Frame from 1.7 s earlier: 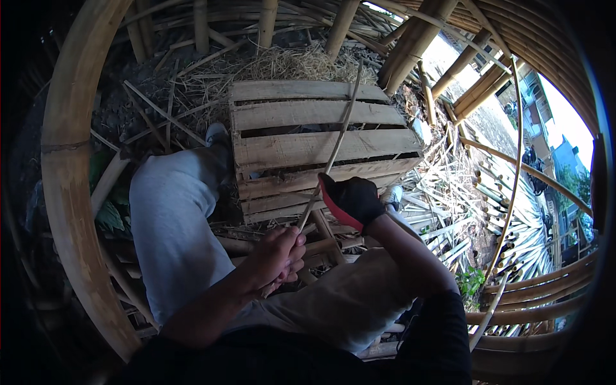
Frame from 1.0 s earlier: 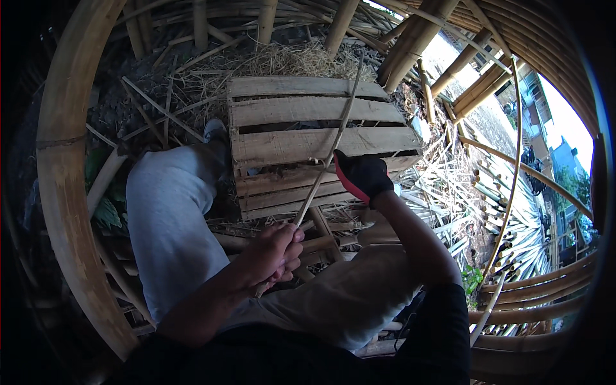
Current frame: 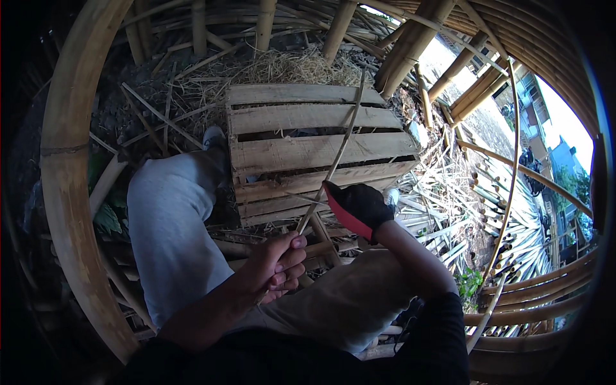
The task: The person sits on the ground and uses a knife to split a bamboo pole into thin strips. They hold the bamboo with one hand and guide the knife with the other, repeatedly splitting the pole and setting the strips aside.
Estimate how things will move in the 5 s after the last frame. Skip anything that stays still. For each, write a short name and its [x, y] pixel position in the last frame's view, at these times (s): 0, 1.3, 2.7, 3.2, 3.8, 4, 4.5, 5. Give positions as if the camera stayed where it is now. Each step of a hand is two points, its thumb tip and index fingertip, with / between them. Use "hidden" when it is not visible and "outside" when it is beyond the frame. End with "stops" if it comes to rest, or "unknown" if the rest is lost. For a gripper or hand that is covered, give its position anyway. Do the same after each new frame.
thin bamboo strip: [329, 176] [339, 183] [287, 138] [288, 154] [272, 136] [299, 150] [288, 159] [329, 162]
knife: [316, 201] [362, 145] [349, 175] [350, 176] [352, 186] [363, 191] [362, 187] [364, 175]
left hand: [296, 233]/[298, 247] [295, 234]/[297, 251] [268, 202]/[265, 210] [269, 190]/[266, 184] [257, 188]/[258, 192] [277, 203]/[273, 204] [271, 204]/[272, 201] [276, 209]/[279, 225]
right hand: [329, 187]/[338, 208] [369, 138]/[375, 159] [353, 175]/[368, 173] [360, 174]/[368, 171] [369, 182]/[374, 182] [378, 185]/[381, 185] [373, 189]/[380, 184] [366, 184]/[379, 182]

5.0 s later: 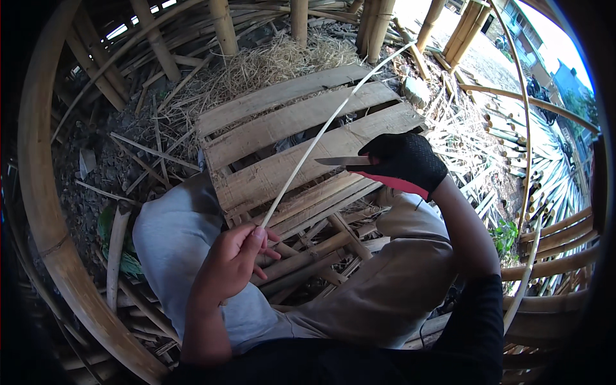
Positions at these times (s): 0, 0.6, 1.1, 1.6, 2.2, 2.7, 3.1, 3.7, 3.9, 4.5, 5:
thin bamboo strip: [303, 161] [281, 154] [277, 156] [258, 166] [273, 168] [280, 183] [283, 179] [302, 189] [309, 184] [309, 172] [330, 174]
knife: [351, 161] [309, 151] [352, 147] [285, 143] [337, 157] [277, 150] [271, 232] [298, 176] [290, 151] [294, 147] [318, 123]
left hand: [258, 229]/[269, 242] [245, 233]/[264, 259] [246, 213]/[274, 228] [222, 244]/[249, 260] [229, 231]/[245, 255] [250, 239]/[261, 259] [267, 241]/[275, 262] [283, 229]/[291, 254] [300, 223]/[305, 247] [217, 179]/[206, 176] [261, 180]/[247, 175]
right hand: [354, 171]/[372, 163] [338, 168]/[315, 160] [364, 178]/[392, 173] [324, 180]/[315, 160] [353, 182]/[373, 165] [312, 172]/[292, 164] [280, 212]/[292, 207] [313, 177]/[310, 186] [305, 151]/[300, 188] [301, 165]/[302, 174] [319, 144]/[322, 162]

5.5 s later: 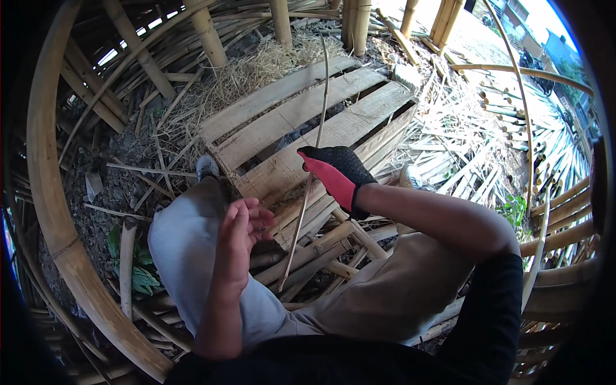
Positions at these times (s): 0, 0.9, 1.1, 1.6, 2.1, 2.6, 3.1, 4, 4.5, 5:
thin bamboo strip: [314, 164] [304, 182] [311, 179] [301, 174] [300, 176] [299, 147] [311, 147] [306, 169] [309, 170] [313, 178]
knife: [302, 141] [297, 190] [299, 213] [298, 203] [316, 197] [308, 151] [302, 162] [301, 186] [329, 156] [300, 215]
left hand: [248, 205]/[247, 196] [285, 225]/[294, 245] [294, 229]/[302, 248] [285, 224]/[294, 245] [282, 232]/[293, 254] [276, 186]/[283, 214] [273, 182]/[277, 207] [271, 231]/[278, 254] [284, 245]/[290, 267] [289, 234]/[297, 253]
right hand: [307, 159]/[308, 160] [329, 201]/[303, 189] [333, 210]/[315, 206] [322, 204]/[325, 196] [336, 191]/[327, 178] [325, 136]/[341, 149] [321, 150]/[340, 159] [317, 154]/[350, 171] [338, 140]/[365, 156] [312, 190]/[345, 206]

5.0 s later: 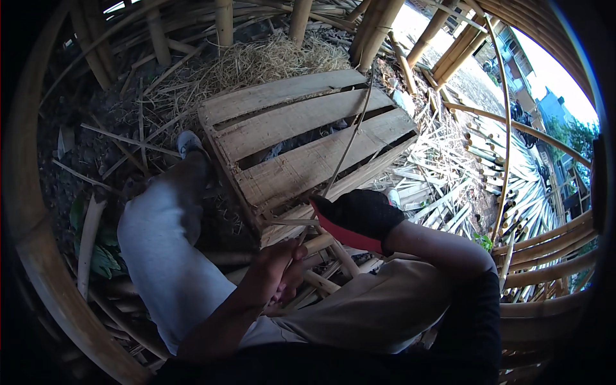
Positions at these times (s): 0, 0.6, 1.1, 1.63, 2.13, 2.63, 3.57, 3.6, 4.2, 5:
thin bamboo strip: [327, 190] [334, 189] [305, 181] [317, 180] [322, 188] [320, 191] [271, 42] [269, 35] [335, 61] hidden
knife: [300, 222] [331, 219] [299, 228] [302, 219] [324, 176] [333, 172] hidden hidden hidden hidden
left hand: [292, 242]/[298, 261] [305, 250]/[315, 274] [283, 233]/[293, 251] [297, 242]/[305, 263] [301, 246]/[308, 268] [294, 252]/[305, 274] [233, 111]/[226, 122] [229, 95]/[222, 106] [280, 111]/[277, 83] [385, 216]/[383, 212]
right hand: [320, 200]/[343, 221] [351, 206]/[352, 211] [312, 198]/[338, 223] [317, 200]/[337, 214] [335, 163]/[357, 186] [347, 153]/[366, 174] [427, 131]/[424, 157] [425, 132]/[422, 157] [424, 139]/[425, 156] [408, 225]/[403, 228]

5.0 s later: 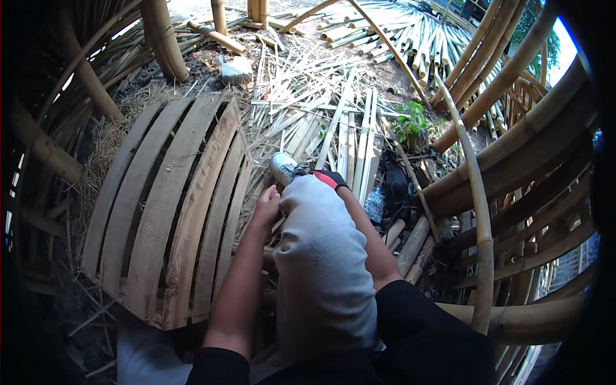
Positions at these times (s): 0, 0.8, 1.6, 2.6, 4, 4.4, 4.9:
left hand: [292, 188]/[290, 183] [293, 182]/[298, 182] [290, 178]/[276, 171] [297, 199]/[298, 195] [266, 232]/[265, 229] [265, 246]/[265, 240] [261, 254]/[261, 249]
right hand: [328, 168]/[328, 173] [303, 176]/[306, 173] [301, 180]/[306, 175] [309, 171]/[310, 175] [350, 197]/[356, 208] [351, 207]/[356, 204] [352, 220]/[355, 215]

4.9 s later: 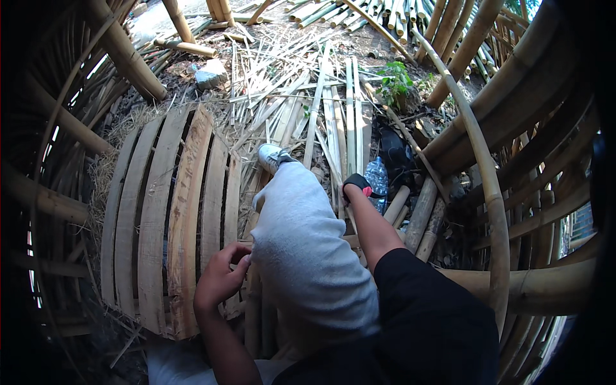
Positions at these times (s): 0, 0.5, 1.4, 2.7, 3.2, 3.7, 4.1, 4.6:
wide split bamboo slat: [350, 125] [350, 125] [350, 125] [348, 135] [352, 119] [338, 131] [360, 116] [356, 118]
left hand: [252, 256]/[252, 250] [250, 262]/[250, 257] [251, 268]/[251, 263] [256, 271]/[256, 262] [249, 272]/[249, 266] [238, 275]/[238, 267] [249, 274]/[251, 268] [230, 280]/[231, 270]
right hand: [352, 196]/[355, 190] [354, 180]/[356, 180] [356, 179]/[359, 177] [335, 171]/[340, 178] [359, 148]/[356, 150] [358, 168]/[369, 173] [330, 182]/[338, 186] [330, 171]/[329, 177]

